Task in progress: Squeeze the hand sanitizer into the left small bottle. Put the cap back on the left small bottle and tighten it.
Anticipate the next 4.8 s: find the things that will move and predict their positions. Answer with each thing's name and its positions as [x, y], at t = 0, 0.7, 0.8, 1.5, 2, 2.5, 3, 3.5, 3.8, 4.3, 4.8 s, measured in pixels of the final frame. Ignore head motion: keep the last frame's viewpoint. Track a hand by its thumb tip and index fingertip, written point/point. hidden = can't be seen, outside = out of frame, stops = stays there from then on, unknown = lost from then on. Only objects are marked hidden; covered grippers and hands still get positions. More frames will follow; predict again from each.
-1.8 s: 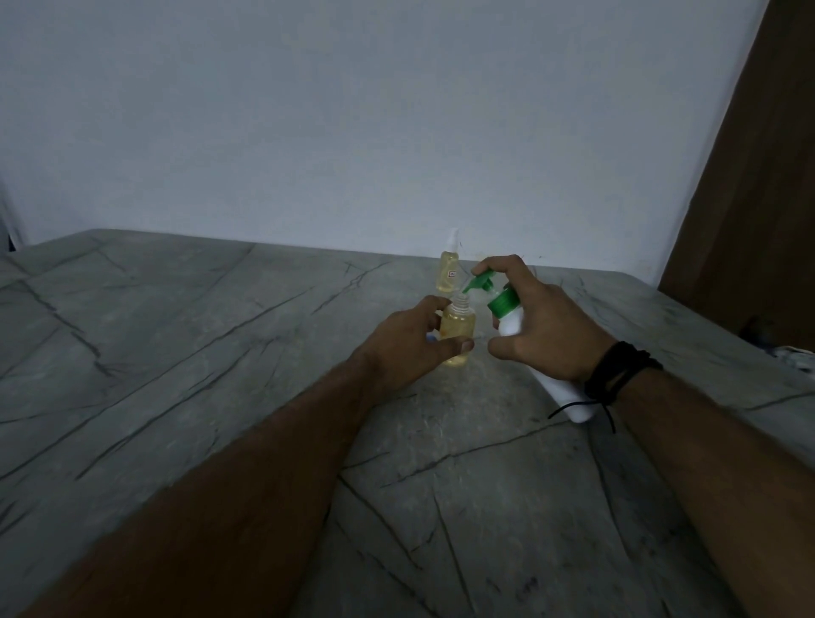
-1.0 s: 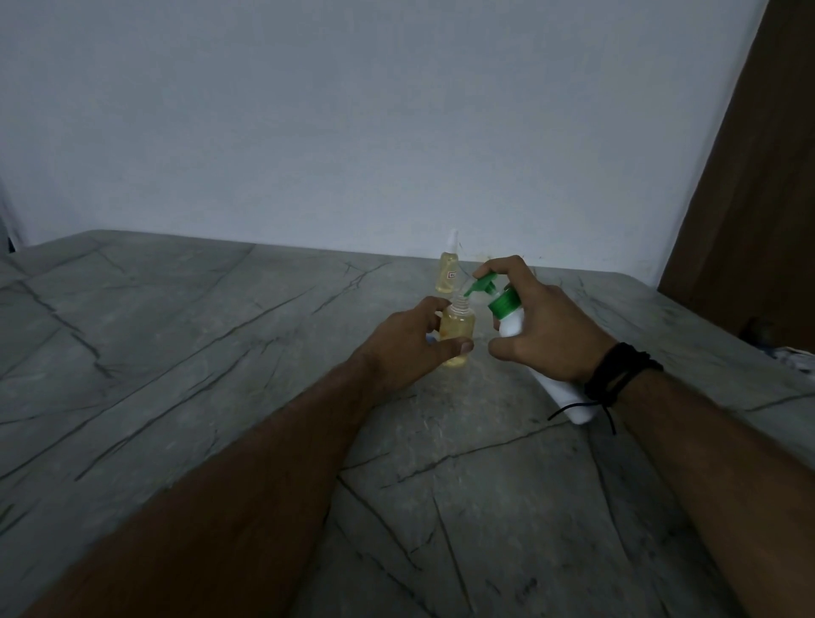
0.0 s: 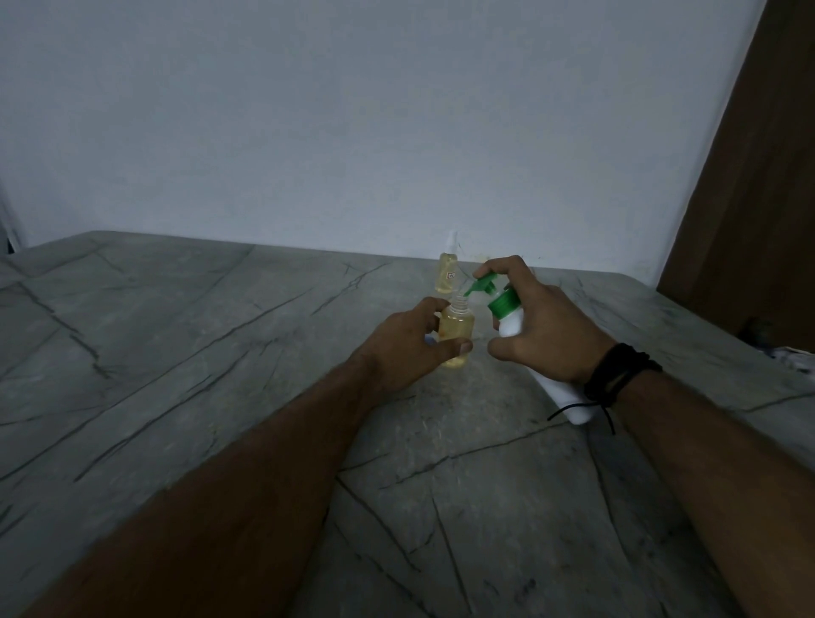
white Dettol bottle with green pump: [539, 353] [537, 353] [537, 353] [537, 353] [538, 353] [537, 354] [537, 353] [538, 353] [541, 337] [557, 313] [563, 308]
left hand: [469, 339]/[448, 302] [469, 340]/[447, 301] [469, 340]/[447, 301] [468, 339]/[448, 301] [469, 340]/[449, 302] [469, 340]/[448, 302] [468, 341]/[448, 303] [468, 340]/[448, 303] [469, 340]/[449, 304] [451, 341]/[435, 301] [439, 358]/[425, 331]
right hand: [488, 344]/[476, 277] [486, 344]/[475, 278] [486, 344]/[475, 278] [486, 344]/[475, 277] [486, 344]/[475, 275] [487, 345]/[475, 278] [486, 345]/[473, 276] [488, 341]/[478, 276] [502, 314]/[515, 256] [512, 290]/[575, 250] [531, 274]/[603, 237]

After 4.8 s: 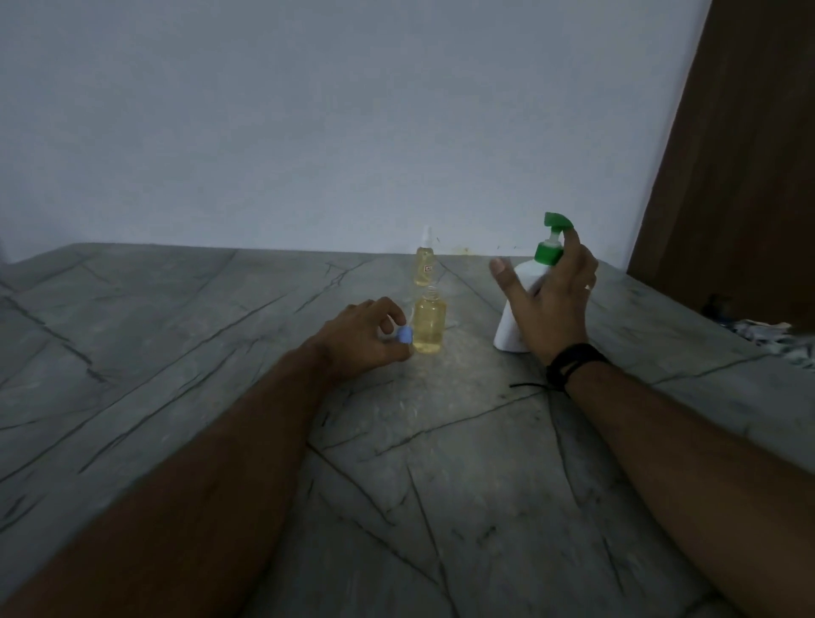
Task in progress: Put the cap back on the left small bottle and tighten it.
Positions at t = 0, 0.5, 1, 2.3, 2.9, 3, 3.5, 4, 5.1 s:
white Dettol bottle with green pump: [527, 294] [537, 297] [546, 295] stops
blue spray cap with dip tube: [402, 334] [399, 334] [380, 310] [393, 232] [430, 276] [435, 280] stops
left hand: [416, 346]/[403, 322] [412, 344]/[403, 333] [390, 312]/[379, 303] [391, 224]/[389, 222] [433, 265]/[436, 264] [442, 269]/[438, 270] [456, 278]/[419, 279] [441, 285]/[434, 288] [448, 289]/[430, 285]
right hand: [496, 265]/[561, 227] [505, 300]/[569, 249] [449, 289]/[482, 235] [406, 325]/[434, 288] [407, 325]/[431, 297] [408, 325]/[432, 298] [408, 325]/[431, 303] stops

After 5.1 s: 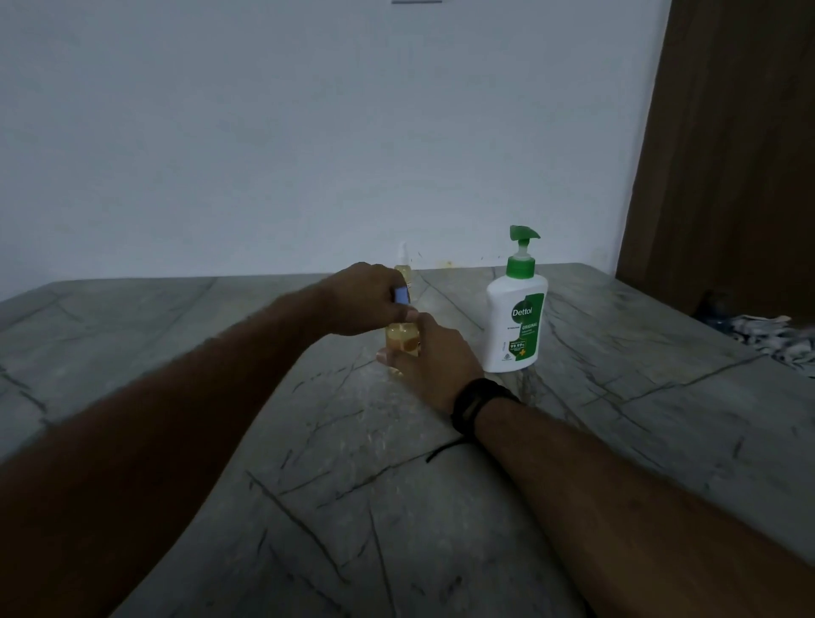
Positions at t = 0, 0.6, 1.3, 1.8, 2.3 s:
left hand: [416, 309]/[399, 305] [410, 339]/[399, 308] [420, 356]/[394, 313] [420, 359]/[392, 336] [412, 355]/[384, 338]
right hand: [377, 349]/[403, 325] [381, 359]/[410, 301] [469, 335]/[543, 257] [469, 353]/[529, 318] [468, 349]/[523, 323]

